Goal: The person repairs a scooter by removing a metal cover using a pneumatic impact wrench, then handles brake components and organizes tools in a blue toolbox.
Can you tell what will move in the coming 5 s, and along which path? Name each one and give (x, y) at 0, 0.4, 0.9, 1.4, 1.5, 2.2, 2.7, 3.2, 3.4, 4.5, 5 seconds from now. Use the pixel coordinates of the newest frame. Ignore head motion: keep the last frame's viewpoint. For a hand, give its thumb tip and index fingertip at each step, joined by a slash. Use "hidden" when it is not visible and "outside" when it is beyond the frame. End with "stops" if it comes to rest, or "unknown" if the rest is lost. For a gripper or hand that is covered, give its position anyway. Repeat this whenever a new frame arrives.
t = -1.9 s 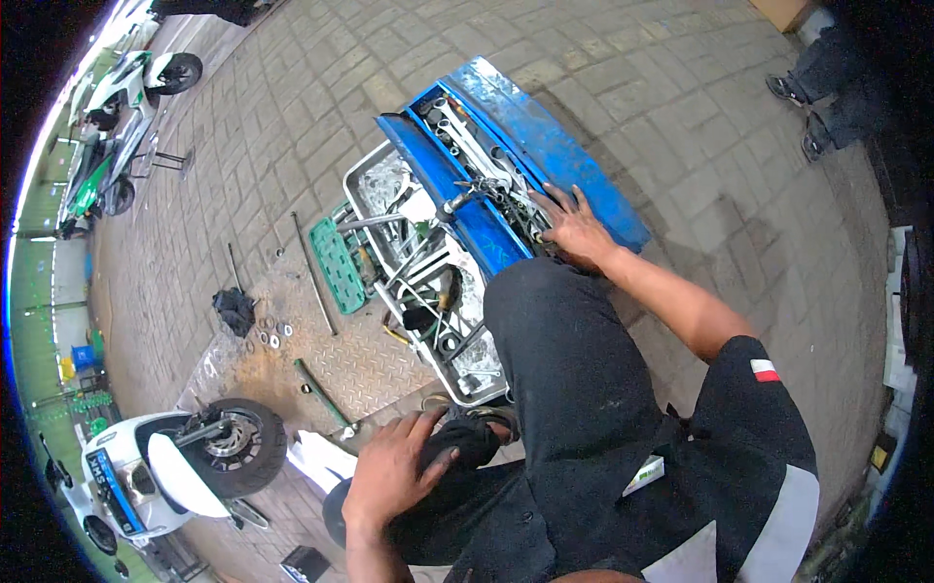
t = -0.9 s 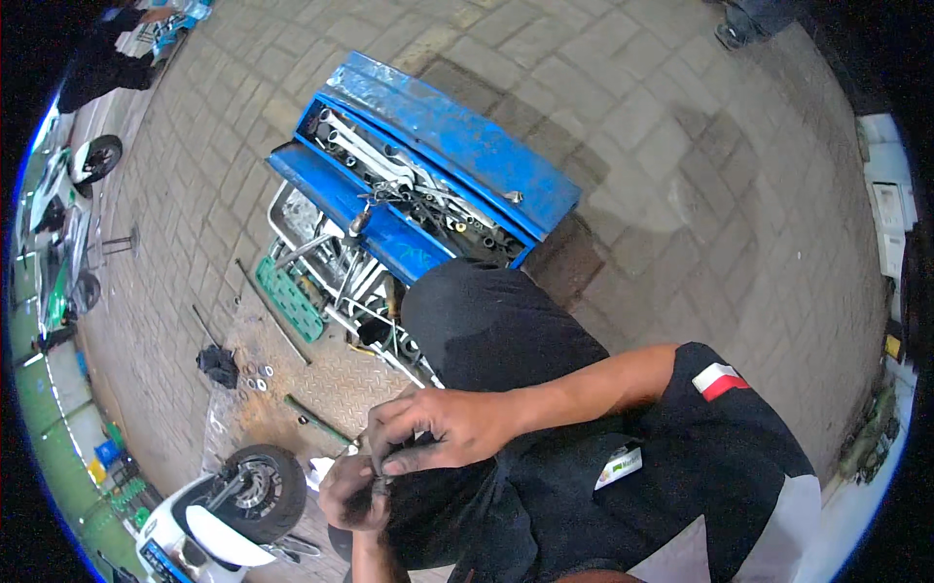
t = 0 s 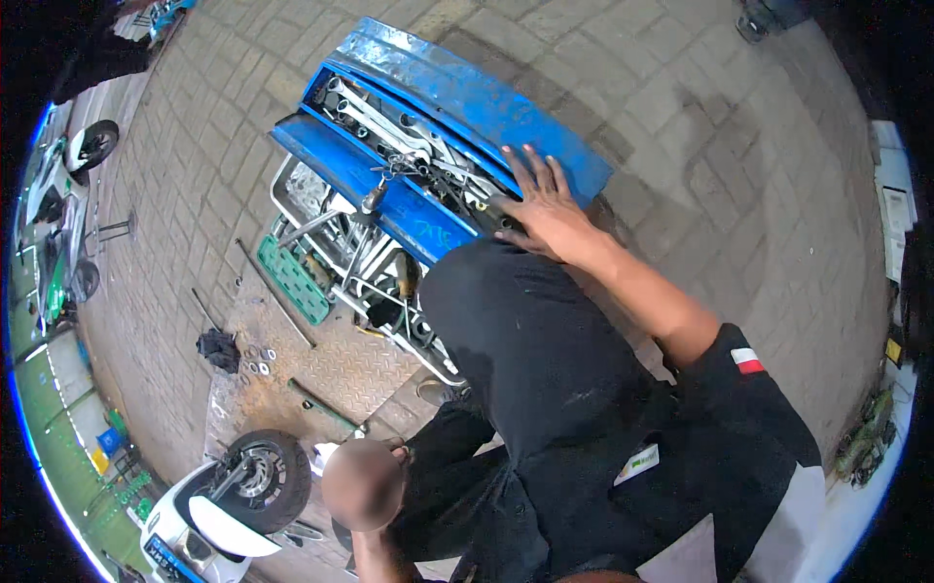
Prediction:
blue cantilever toolbox: (435, 153) (435, 153) (435, 153) (430, 151) (432, 147) (444, 145) (453, 139) (450, 130) stops
left hand: (408, 450)/(396, 453) (435, 474)/(423, 472) (441, 523)/(442, 505) (420, 490)/(418, 471) (416, 483)/(415, 465) (405, 441)/(399, 433) (406, 438)/(399, 429) (386, 435)/(380, 431) (381, 439)/(376, 435) (381, 459)/(377, 449) (391, 464)/(381, 449)
right hand: (502, 229)/(501, 196) (517, 228)/(509, 195) (524, 187)/(502, 146) (569, 211)/(543, 127) (571, 212)/(540, 131) (587, 176)/(572, 124) (617, 125)/(611, 105) (556, 139)/(539, 111) (540, 149)/(517, 116) (518, 135)/(496, 97) (531, 139)/(506, 112)

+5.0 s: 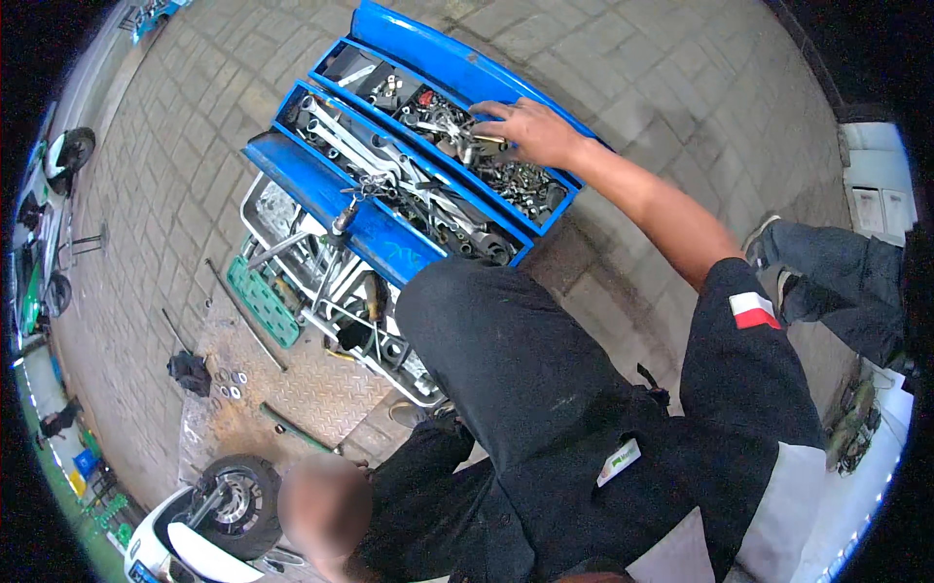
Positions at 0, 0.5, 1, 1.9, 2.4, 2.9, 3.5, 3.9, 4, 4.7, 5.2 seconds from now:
small red plastic part: (426, 99) (426, 99) (426, 99) (426, 99) (426, 99) (426, 99) (456, 115) (478, 128) (469, 126) stops
left hand: (370, 486)/(359, 472) (372, 495)/(364, 485) (378, 511)/(368, 492) (380, 510)/(367, 494) (389, 526)/(376, 508) (383, 520)/(371, 503) (377, 521)/(369, 504) (368, 517)/(365, 500) (363, 514)/(362, 497) (392, 530)/(380, 515) (381, 538)/(370, 529)
right hand: (502, 159)/(477, 132) (513, 159)/(474, 129) (520, 177)/(498, 155) (475, 165)/(466, 144) (490, 179)/(483, 154) (431, 152)/(439, 111) (431, 153)/(438, 110) (474, 143)/(472, 124) (483, 129)/(477, 113) (482, 137)/(473, 106) (493, 129)/(478, 98)

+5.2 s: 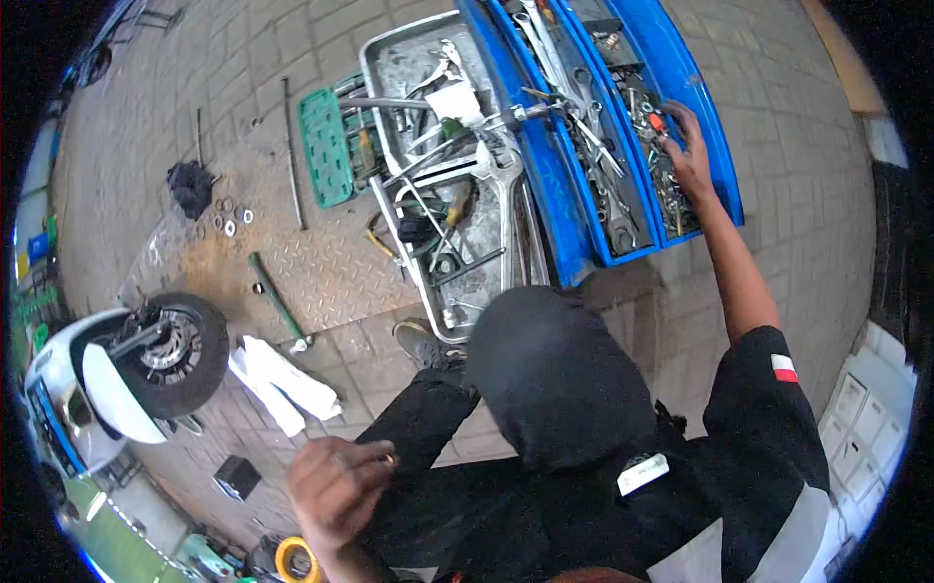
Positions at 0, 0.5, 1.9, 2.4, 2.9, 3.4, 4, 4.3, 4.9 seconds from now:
blue cantilever toolbox: (601, 124) (601, 124) (609, 115) (607, 126) (612, 107) (633, 93) (603, 61) (595, 82) (596, 99)
small metal ring spacer: (390, 461) hidden (262, 461) hidden hidden hidden (330, 549) (366, 544) hidden
left hand: (389, 478)/(386, 464) (361, 399)/(350, 387) (281, 453)/(244, 464) outside (245, 480)/(165, 498) (431, 406)/(422, 395) (337, 564)/(337, 561) (371, 564)/(375, 560) (249, 571)/(256, 572)
right hand: (662, 136)/(666, 105) (657, 121)/(660, 98) (552, 187)/(563, 122) (561, 203)/(553, 132) (646, 162)/(644, 100) (571, 50)/(564, 14) (566, 39)/(563, 12) (571, 46)/(577, 10) (562, 85)/(570, 56)

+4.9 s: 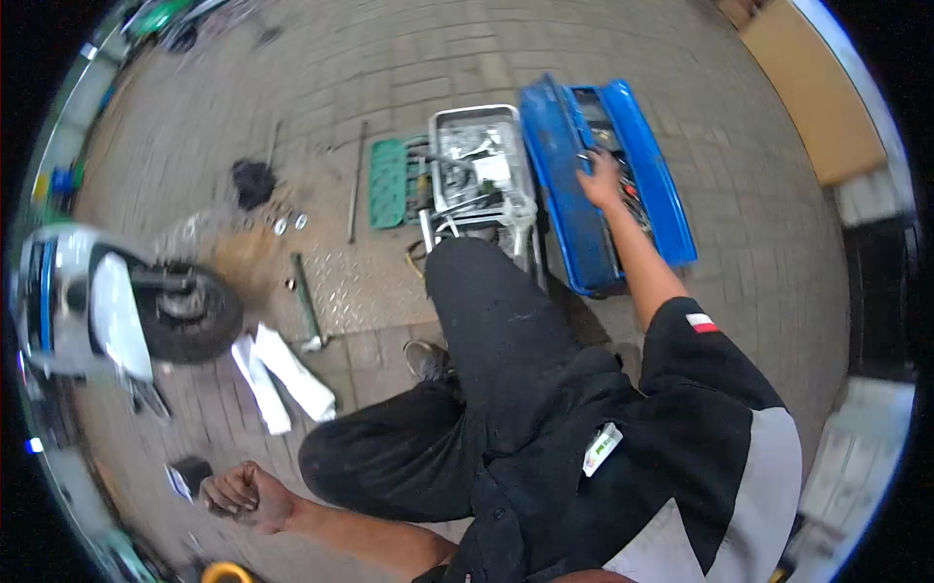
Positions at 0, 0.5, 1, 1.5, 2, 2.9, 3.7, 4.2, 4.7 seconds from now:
left hand: (208, 500)/(218, 500) (192, 325)/(213, 330) (183, 345)/(207, 346) (176, 340)/(206, 338) (181, 344)/(208, 333) (234, 302)/(264, 298) (546, 224)/(540, 212) (538, 227)/(535, 215) (571, 197)/(572, 164)
right hand: (584, 171)/(592, 151) (581, 173)/(584, 159) (575, 169)/(573, 149) (617, 228)/(623, 211) (608, 244)/(620, 220) (618, 241)/(624, 215) (635, 230)/(646, 203) (623, 229)/(632, 204) (588, 240)/(585, 211)

